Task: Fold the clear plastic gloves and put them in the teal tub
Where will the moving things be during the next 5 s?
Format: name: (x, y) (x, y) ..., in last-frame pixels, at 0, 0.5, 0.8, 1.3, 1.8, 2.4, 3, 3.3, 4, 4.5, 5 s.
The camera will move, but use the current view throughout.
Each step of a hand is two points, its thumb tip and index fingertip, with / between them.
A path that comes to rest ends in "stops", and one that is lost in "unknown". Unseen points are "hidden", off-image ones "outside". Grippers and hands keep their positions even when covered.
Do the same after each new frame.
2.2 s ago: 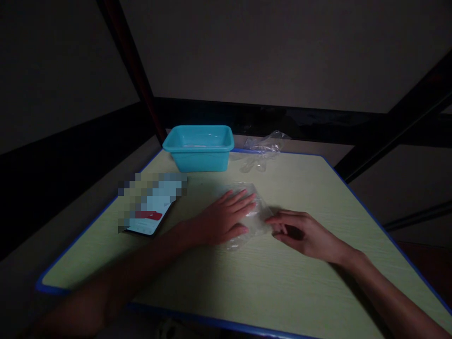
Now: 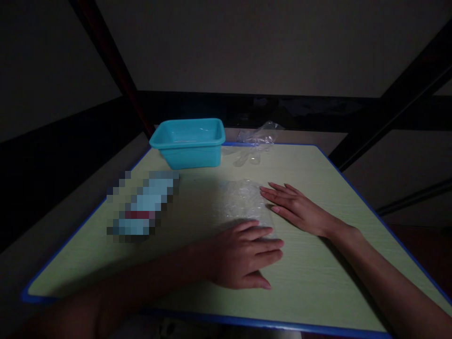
clear plastic glove: (242, 207) (241, 208) (242, 207) (246, 208) (250, 216) (254, 213) (256, 212) (255, 207) (247, 198) stops
left hand: (272, 293)/(281, 256) (272, 289)/(281, 259) (272, 286)/(283, 257) (271, 289)/(286, 261) (240, 216)/(247, 218) (246, 225)/(253, 230) (249, 226)/(254, 232) (251, 240)/(256, 229) (253, 222)/(256, 230) (240, 240)/(249, 215) (230, 214)/(228, 218)
right hand: (270, 209)/(257, 194) (271, 204)/(257, 196) (270, 205)/(257, 194) (270, 206)/(257, 192) (280, 228)/(275, 226) (278, 240)/(282, 249) (276, 244)/(274, 249) (279, 239)/(277, 248) (271, 232)/(257, 218) (272, 224)/(257, 218) (273, 224)/(259, 220)

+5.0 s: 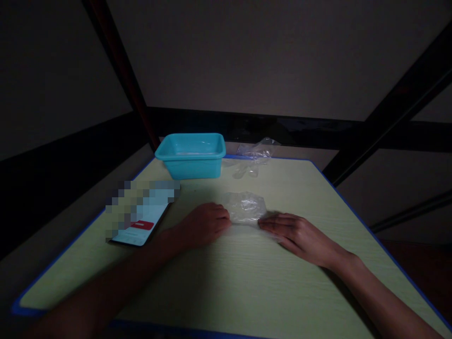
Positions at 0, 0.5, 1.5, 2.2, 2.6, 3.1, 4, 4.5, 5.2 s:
left hand: (229, 225)/(227, 230) (224, 218)/(224, 222) (220, 209)/(222, 207) (216, 213)/(219, 202) (215, 212)/(218, 202) (214, 203)/(220, 196) (254, 231)/(248, 205) (242, 231)/(251, 224) (238, 227)/(241, 226)
right hand: (270, 236)/(256, 232) (269, 221)/(273, 235) (263, 205)/(265, 215) (262, 207)/(261, 210) (264, 206)/(263, 203) (266, 202)/(261, 198) (246, 217)/(245, 199) (258, 212)/(253, 206) (268, 207)/(260, 205)

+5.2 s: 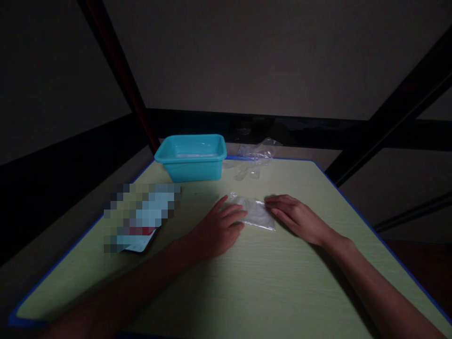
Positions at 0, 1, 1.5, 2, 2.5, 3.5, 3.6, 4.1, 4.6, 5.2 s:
clear plastic glove: (252, 213) (265, 225) (249, 217) (250, 215) (250, 215) (254, 221) (255, 221) (257, 241) (260, 257) (254, 242)
left hand: (241, 231)/(244, 230) (255, 214)/(268, 216) (238, 201)/(244, 200) (238, 213)/(232, 194) (237, 214)/(235, 214) (237, 202)/(235, 205) (240, 204)/(236, 208) (245, 221)/(242, 227) (252, 229)/(245, 239) (244, 219)/(238, 229)
right hand: (271, 210)/(262, 208) (307, 186)/(274, 229) (256, 215)/(258, 211) (255, 216)/(257, 214) (259, 215)/(264, 223) (271, 211)/(263, 214) (271, 211)/(263, 214) (264, 218)/(260, 226) (253, 236)/(261, 247) (264, 230)/(271, 241)

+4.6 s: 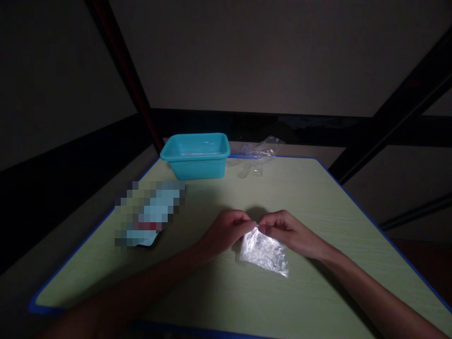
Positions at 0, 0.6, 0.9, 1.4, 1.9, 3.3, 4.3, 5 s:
clear plastic glove: (264, 250) (258, 237) (256, 226) (258, 213) (254, 206) (266, 244) (261, 241) (264, 231)
left hand: (256, 225)/(249, 234) (248, 215)/(242, 224) (247, 209)/(237, 218) (253, 217)/(249, 216) (250, 212)/(245, 211) (245, 228)/(259, 234) (203, 172)/(195, 162) (205, 168)/(194, 164)
right hand: (257, 230)/(265, 241) (267, 225)/(274, 236) (263, 217)/(266, 218) (263, 210)/(269, 197) (260, 215)/(258, 208) (267, 247)/(257, 238) (260, 241)/(252, 236) (264, 230)/(257, 226)

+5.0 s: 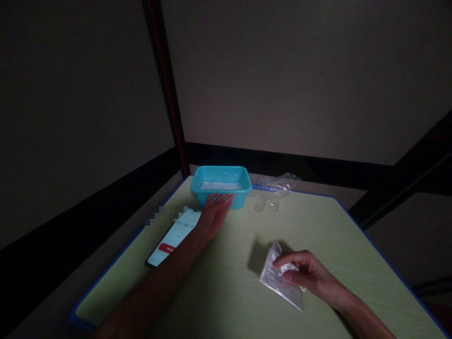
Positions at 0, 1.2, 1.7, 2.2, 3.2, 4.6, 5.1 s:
clear plastic glove: (282, 278) (244, 182) (233, 185) (237, 183) (242, 206) (241, 214) (244, 206)
teal plastic tub: (222, 186) (237, 219) stops
left hand: (227, 202)/(218, 197) (236, 270)/(229, 234) (236, 274)/(230, 239) (219, 243)/(220, 243) (243, 211)/(239, 207) (244, 242)/(261, 229) (236, 239)/(258, 226)
right hand: (282, 276)/(273, 270) (263, 202)/(256, 195) (248, 205)/(239, 196) (264, 190)/(254, 190) (285, 223)/(277, 206) (297, 227)/(292, 222) (302, 232)/(295, 228)

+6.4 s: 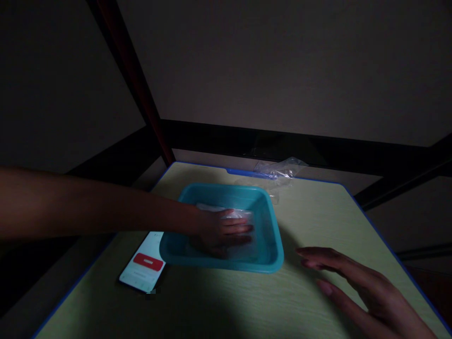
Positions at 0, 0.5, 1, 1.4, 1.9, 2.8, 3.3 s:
clear plastic glove: (234, 229) (235, 230) (215, 202) stops
clear plastic glove: (280, 173) (280, 173) (280, 173) (280, 173) (280, 173) (283, 236) (273, 225)
teal plastic tub: (223, 228) (223, 228) (222, 228) (221, 197) (214, 184) stops
left hand: (226, 256)/(250, 243) (224, 250)/(251, 233) (218, 277)/(233, 268) (212, 216)/(217, 219) (209, 198)/(215, 196) (238, 253)/(251, 246) (253, 272)/(264, 253)
right hand: (321, 287)/(304, 265) (322, 296)/(304, 268) (304, 310)/(284, 282) (316, 315)/(295, 286) (276, 227)/(269, 219) (260, 295)/(250, 288) (306, 245)/(290, 234)

